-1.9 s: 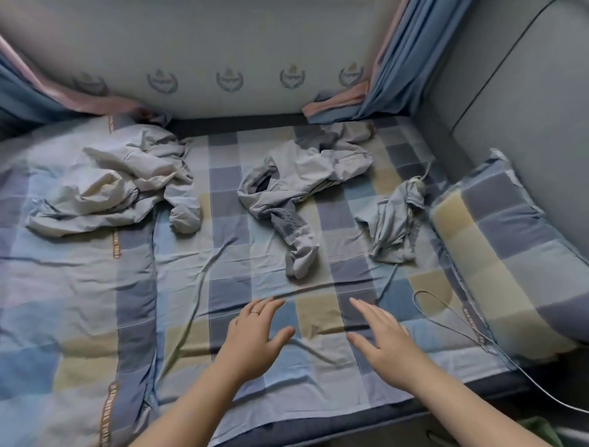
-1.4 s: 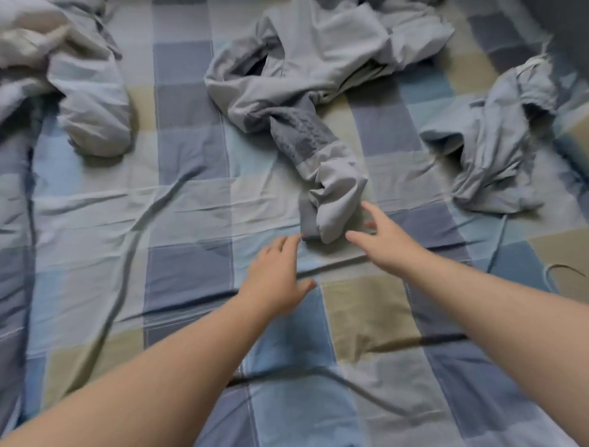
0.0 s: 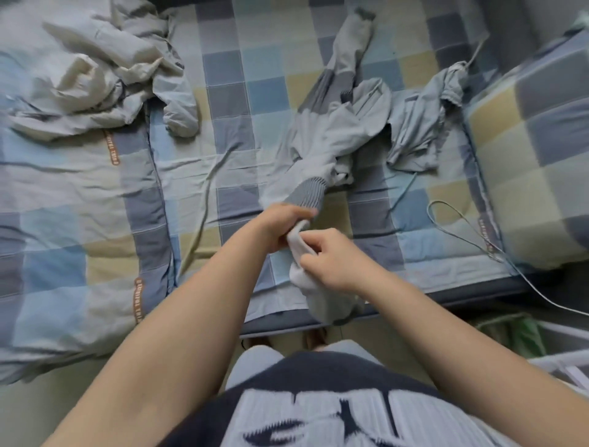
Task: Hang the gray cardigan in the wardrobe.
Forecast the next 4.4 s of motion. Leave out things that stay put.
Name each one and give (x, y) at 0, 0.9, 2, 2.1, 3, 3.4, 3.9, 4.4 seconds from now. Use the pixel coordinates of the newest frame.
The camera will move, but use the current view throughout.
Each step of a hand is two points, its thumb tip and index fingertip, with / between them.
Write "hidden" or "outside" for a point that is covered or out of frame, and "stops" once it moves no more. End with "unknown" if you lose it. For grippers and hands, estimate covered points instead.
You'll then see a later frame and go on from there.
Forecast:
gray cardigan with black lining: (327, 152) (294, 223) (291, 217) (290, 205) (341, 190) (335, 207) (323, 190) (316, 193)
left hand: (318, 215)/(311, 223) (186, 263)/(209, 233) (254, 173)/(268, 171) (264, 177)/(270, 168) (373, 190)/(389, 205) (377, 174)/(392, 175) (348, 101)/(377, 101) (353, 103)/(380, 97)
right hand: (306, 258)/(319, 256) (322, 236)/(326, 247) (306, 298)/(310, 247) (328, 259)/(318, 258) (534, 148)/(520, 137) (469, 229)/(473, 216) (428, 221)/(412, 229) (372, 190)/(370, 195)

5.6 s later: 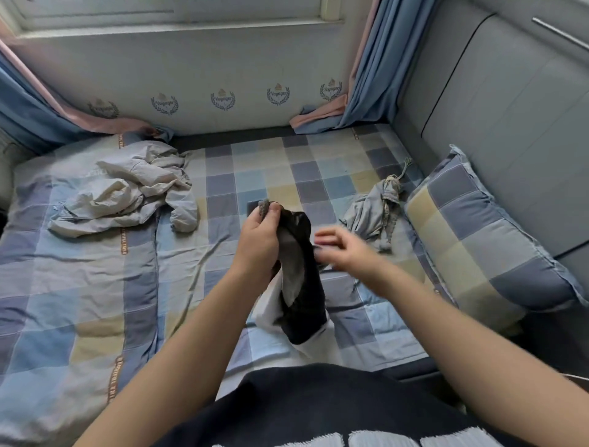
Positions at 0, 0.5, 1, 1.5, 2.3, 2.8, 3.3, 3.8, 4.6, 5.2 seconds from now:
gray cardigan with black lining: (296, 281) (289, 280) (310, 263) (287, 273) (294, 258) (302, 240) (287, 291) (333, 294) (316, 293) (322, 305)
left hand: (277, 206)/(287, 214) (254, 194)/(260, 198) (287, 230)/(296, 231) (257, 207)/(268, 206) (309, 266)/(289, 248) (248, 234)/(259, 231) (276, 259)/(281, 245) (303, 256)/(302, 292) (295, 254)/(297, 253) (314, 301)/(312, 274)
right hand: (314, 254)/(314, 238) (313, 254)/(313, 263) (310, 190)/(299, 188) (299, 327)/(308, 282) (304, 199)/(292, 203) (358, 170)/(348, 170) (304, 250)/(291, 249) (348, 236)/(347, 243) (359, 268)/(359, 239) (319, 266)/(312, 254)

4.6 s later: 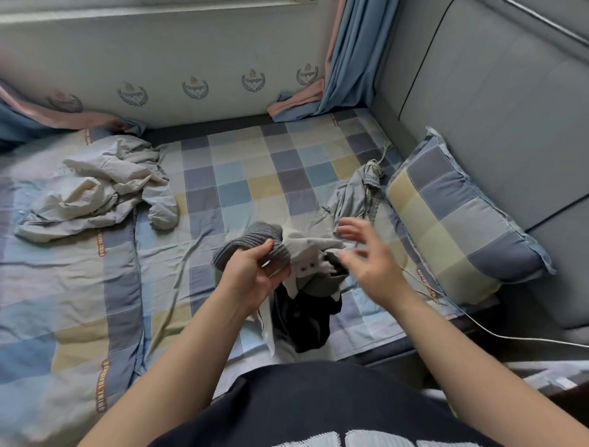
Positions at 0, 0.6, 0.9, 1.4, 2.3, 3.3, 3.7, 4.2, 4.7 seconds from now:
gray cardigan with black lining: (299, 281) (305, 293) (307, 294) (282, 291) (274, 298) (254, 301) (246, 291) (274, 215) (243, 120)
left hand: (275, 244)/(278, 243) (297, 289)/(294, 263) (259, 255)/(258, 254) (254, 250)/(256, 240) (240, 277)/(228, 254) (217, 246)/(231, 238) (183, 265)/(199, 251) (197, 94)/(201, 101) outside
right hand: (339, 254)/(338, 225) (300, 254)/(292, 242) (320, 259)/(323, 242) (300, 257)/(303, 244) (279, 227)/(282, 230) (260, 267)/(254, 248) (288, 215)/(275, 213) (322, 111)/(299, 98) outside

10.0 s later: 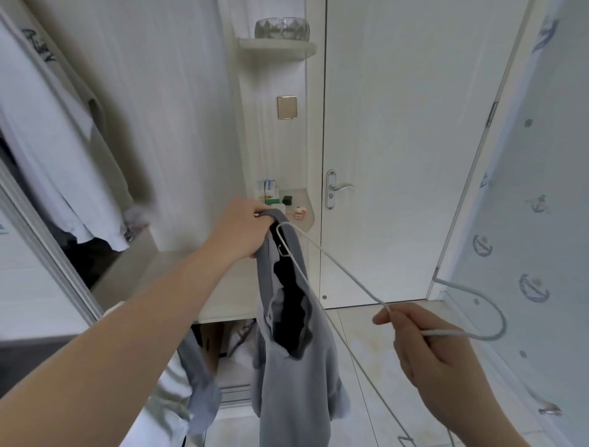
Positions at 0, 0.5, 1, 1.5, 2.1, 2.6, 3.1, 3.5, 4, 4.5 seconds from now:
gray cardigan with black lining: (294, 350) (290, 350) (293, 360) (301, 400) (278, 432) (264, 446) (291, 438) (307, 431) (318, 430) (331, 428)
white wire hanger: (373, 336) (352, 321) (350, 319) (329, 306) (295, 322) (263, 364) (288, 374) (305, 347) (335, 353) (320, 337)
left hand: (266, 216)/(278, 228) (313, 232)/(303, 244) (321, 275)/(300, 279) (308, 307)/(289, 322) (273, 328)/(268, 346) (238, 366)/(249, 378) (269, 378)/(269, 399) (280, 357)/(294, 362) (242, 335)/(249, 338) (278, 343)/(268, 337)
right hand: (396, 312)/(379, 322) (332, 281)/(317, 297) (346, 273)/(333, 286) (385, 294)/(373, 291) (296, 408)/(300, 416) (339, 380)/(341, 383) (315, 360)/(334, 361) (310, 343)/(329, 352) (334, 345)/(339, 364) (319, 322)/(328, 347)

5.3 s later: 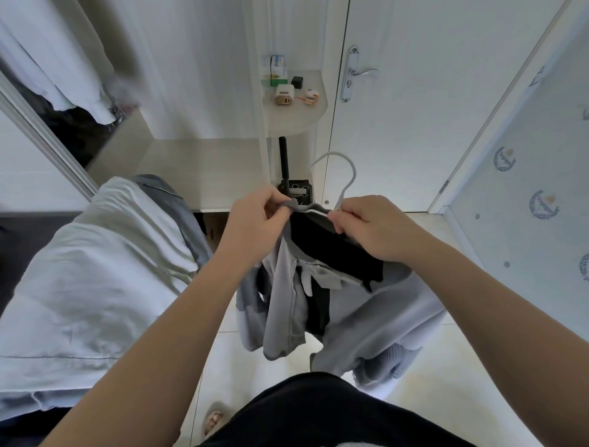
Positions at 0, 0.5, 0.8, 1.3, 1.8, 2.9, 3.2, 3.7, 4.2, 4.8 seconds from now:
gray cardigan with black lining: (327, 295) (318, 282) (297, 267) (287, 241) (287, 235) outside outside outside outside outside
white wire hanger: (327, 214) (318, 193) (285, 176) (254, 146) (264, 118) outside outside outside outside outside
left hand: (289, 205)/(294, 206) (264, 187)/(265, 192) (232, 177)/(238, 179) (203, 162)/(212, 161) (212, 123)/(223, 124) outside outside outside outside outside
right hand: (331, 211)/(344, 233) (350, 213)/(350, 206) (388, 236)/(399, 243) (404, 162)/(402, 170) (378, 149)/(373, 154) outside outside outside outside outside

